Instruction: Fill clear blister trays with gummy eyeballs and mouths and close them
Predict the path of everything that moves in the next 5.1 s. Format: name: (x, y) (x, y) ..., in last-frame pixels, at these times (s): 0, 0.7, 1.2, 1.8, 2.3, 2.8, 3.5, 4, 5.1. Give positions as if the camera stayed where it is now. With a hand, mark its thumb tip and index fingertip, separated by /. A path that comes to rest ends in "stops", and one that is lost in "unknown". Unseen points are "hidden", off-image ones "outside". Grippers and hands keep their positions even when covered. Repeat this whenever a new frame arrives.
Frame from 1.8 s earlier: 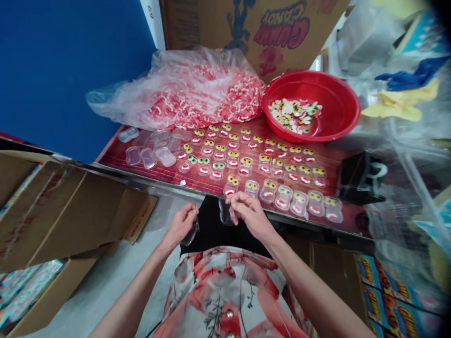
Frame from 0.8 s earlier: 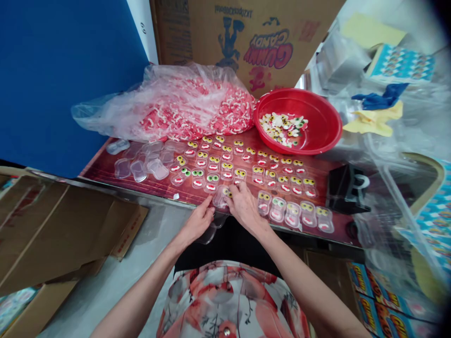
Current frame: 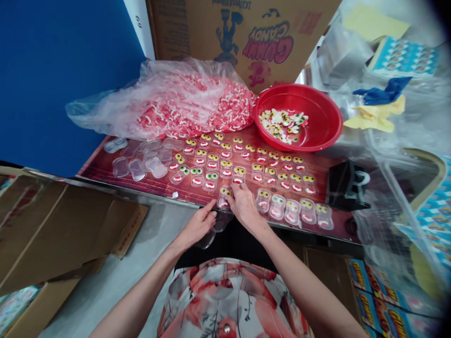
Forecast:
clear plastic blister lid: (209, 236) (213, 243) (222, 200) (239, 175) stops
clear plastic blister lid: (206, 238) (212, 245) (211, 225) (220, 217) (229, 208) (230, 209) (213, 188) (201, 191) (206, 178)
left hand: (218, 213)/(218, 200) (212, 223)/(221, 207) (221, 198)/(221, 198) (223, 192)/(225, 187) (231, 188)/(235, 180) (233, 189)/(236, 184) (218, 178)/(220, 183) (200, 186)/(201, 190) (202, 182)/(203, 175)
right hand: (228, 196)/(229, 190) (230, 199)/(225, 192) (233, 203)/(224, 194) (245, 172)/(240, 171) (241, 168)/(235, 167) (239, 169)/(234, 168) (227, 187)/(218, 179) (213, 185)/(217, 187) (217, 174)/(213, 171)

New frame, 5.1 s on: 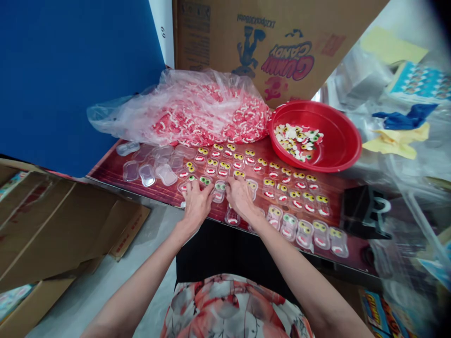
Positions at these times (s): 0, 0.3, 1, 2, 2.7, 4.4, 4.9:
clear plastic blister lid: (166, 174) (166, 174) (164, 174) (189, 177) (204, 185) hidden hidden
left hand: (212, 194)/(213, 186) (212, 195)/(217, 185) (167, 184)/(167, 179) (182, 177)/(187, 173) (194, 191)/(197, 185) (161, 187)/(165, 185) (157, 187)/(161, 187)
right hand: (228, 186)/(224, 183) (228, 184)/(225, 185) (217, 185)/(216, 184) (191, 165)/(195, 169) (209, 177)/(207, 177) (194, 179)/(193, 181) (169, 163)/(168, 163)

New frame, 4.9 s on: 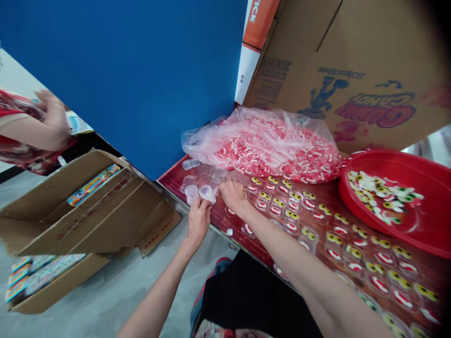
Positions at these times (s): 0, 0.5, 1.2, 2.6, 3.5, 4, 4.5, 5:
clear plastic blister lid: (206, 193) (213, 198) (239, 225) (239, 234) (235, 246) (229, 245) (226, 240) (237, 229)
clear plastic blister lid: hidden (211, 200) (237, 227) (237, 235) (233, 247) (227, 246) (224, 242) (210, 242)
left hand: (210, 206)/(212, 207) (211, 192)/(216, 194) (237, 235)/(232, 210) (240, 237)/(235, 214) (231, 248)/(235, 227) (230, 252)/(232, 230) (227, 252)/(227, 228) (217, 230)/(222, 232)
right hand: (226, 186)/(222, 185) (225, 195)/(221, 199) (235, 230)/(236, 227) (236, 235)/(235, 236) (236, 244)/(233, 245) (235, 247)/(233, 249) (232, 249)/(231, 253) (242, 229)/(240, 233)

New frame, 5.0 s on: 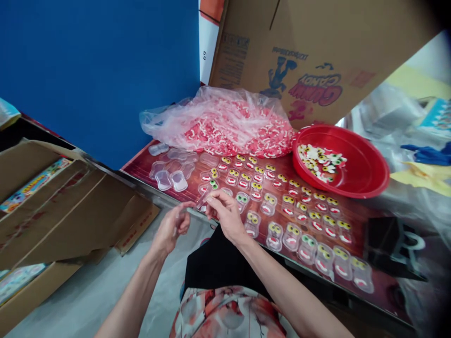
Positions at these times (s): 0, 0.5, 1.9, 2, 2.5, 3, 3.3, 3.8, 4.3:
clear plastic blister lid: (182, 218) hidden hidden (201, 190) (212, 173) (207, 178) (207, 179) stops
left hand: (188, 205)/(193, 207) (205, 192)/(199, 199) (197, 190)/(196, 188) (204, 189)/(201, 187) (210, 177)/(210, 168) (202, 181)/(205, 176) (199, 181)/(204, 176) (200, 181)/(205, 177) (200, 187)/(206, 181)
right hand: (208, 199)/(208, 203) (215, 185)/(213, 185) (209, 191)/(203, 182) (207, 191)/(201, 188) (220, 171)/(220, 168) (216, 174)/(215, 174) (214, 172)/(210, 172) (214, 172)/(211, 171) (212, 177)/(212, 178)

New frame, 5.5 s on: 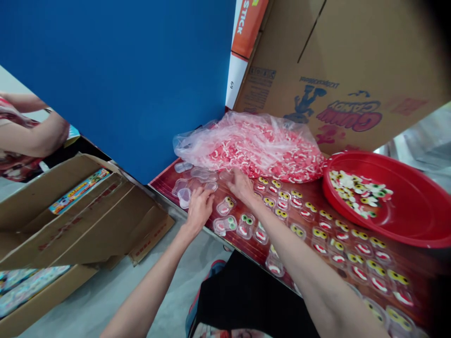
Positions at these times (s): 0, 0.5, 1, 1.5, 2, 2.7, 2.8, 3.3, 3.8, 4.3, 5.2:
clear plastic blister lid: (227, 176) (241, 191) (278, 202) (256, 200) (253, 200) (251, 201) (250, 201) (249, 202) (249, 202) (253, 196) (247, 199)
clear plastic blister lid: (199, 190) (225, 194) (232, 201) (226, 202) (225, 201) (225, 199) (224, 199) hidden hidden hidden hidden
left hand: (211, 195)/(214, 192) (237, 194)/(232, 179) (236, 197)/(235, 191) (251, 202)/(250, 195) (249, 202)/(248, 197) (247, 200)/(249, 193) (247, 200)/(249, 193) (245, 201)/(243, 196) (244, 202)/(244, 201) (250, 200)/(241, 198) (242, 198)/(243, 196)
right hand: (229, 182)/(231, 172) (235, 200)/(235, 190) (275, 205)/(280, 197) (262, 197)/(258, 194) (263, 195)/(258, 193) (258, 194)/(255, 194) (258, 195)/(255, 194) (255, 198)/(254, 194) (254, 197)/(254, 194) (265, 204)/(260, 202) (257, 198)/(255, 198)

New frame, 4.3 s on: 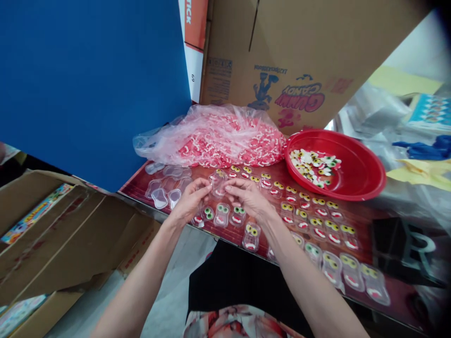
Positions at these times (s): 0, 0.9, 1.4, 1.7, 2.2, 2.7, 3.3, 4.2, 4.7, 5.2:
clear plastic blister lid: (218, 184) (221, 189) (222, 189) (222, 189) (223, 192) stops
left hand: (215, 188)/(208, 188) (215, 189)/(217, 187) (216, 188)/(219, 186) (215, 187)/(219, 182) (219, 195)/(221, 190) (222, 200)/(223, 192) (214, 185)/(215, 177) (211, 172)/(214, 170) (211, 173)/(213, 172) (211, 183)/(213, 181)
right hand: (226, 189)/(225, 188) (229, 186)/(228, 187) (233, 187)/(229, 186) (230, 186)/(223, 180) (230, 186)/(223, 182) (229, 192)/(225, 186) (215, 188)/(212, 181) (224, 172)/(223, 173) stops

